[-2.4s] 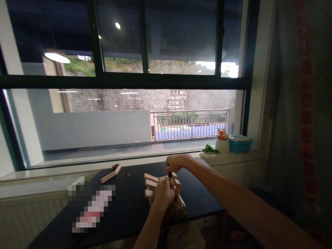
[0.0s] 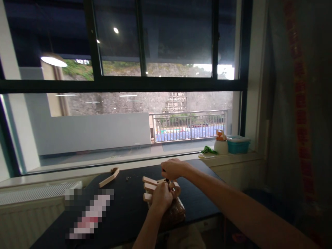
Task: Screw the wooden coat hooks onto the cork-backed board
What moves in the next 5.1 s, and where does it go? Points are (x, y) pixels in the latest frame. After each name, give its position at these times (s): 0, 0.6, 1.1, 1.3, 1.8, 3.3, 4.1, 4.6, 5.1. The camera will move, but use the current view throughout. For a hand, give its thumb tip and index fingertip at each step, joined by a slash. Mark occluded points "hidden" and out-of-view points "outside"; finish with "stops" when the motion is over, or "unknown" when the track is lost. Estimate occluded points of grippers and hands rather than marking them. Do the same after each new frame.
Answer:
right hand: (164, 174)/(165, 173) (170, 178)/(167, 177) (167, 174)/(168, 172) (165, 176)/(166, 173) (164, 177)/(165, 174) (168, 177)/(166, 176) (171, 177)/(168, 176) (168, 176)/(170, 172) (167, 177)/(166, 177)

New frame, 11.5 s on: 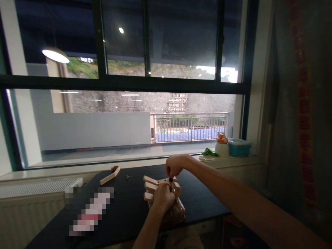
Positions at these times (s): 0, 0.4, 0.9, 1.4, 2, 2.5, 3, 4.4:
left hand: (171, 191)/(172, 192) (172, 191)/(171, 191) (171, 191)/(172, 190) (172, 191)/(172, 192) (171, 190)/(171, 190) (172, 191)/(172, 192) (173, 189)/(173, 190) (171, 196)/(172, 200)
right hand: (173, 179)/(170, 178) (170, 181)/(172, 178) (168, 177)/(167, 176) (166, 176)/(169, 173) (170, 183)/(167, 179) (171, 182)/(170, 180) (174, 187)/(170, 181) (173, 189)/(169, 183)

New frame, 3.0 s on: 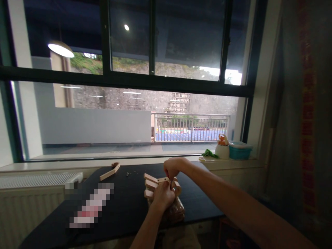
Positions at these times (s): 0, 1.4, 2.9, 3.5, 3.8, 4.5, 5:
left hand: (173, 187)/(173, 189) (171, 194)/(172, 198) (170, 192)/(170, 197) (170, 193)/(171, 197) stops
right hand: (175, 185)/(170, 180) (173, 187)/(169, 181) (172, 178)/(170, 175) (168, 178)/(166, 170) (167, 177)/(165, 169) (167, 174)/(167, 174) (167, 174)/(168, 173)

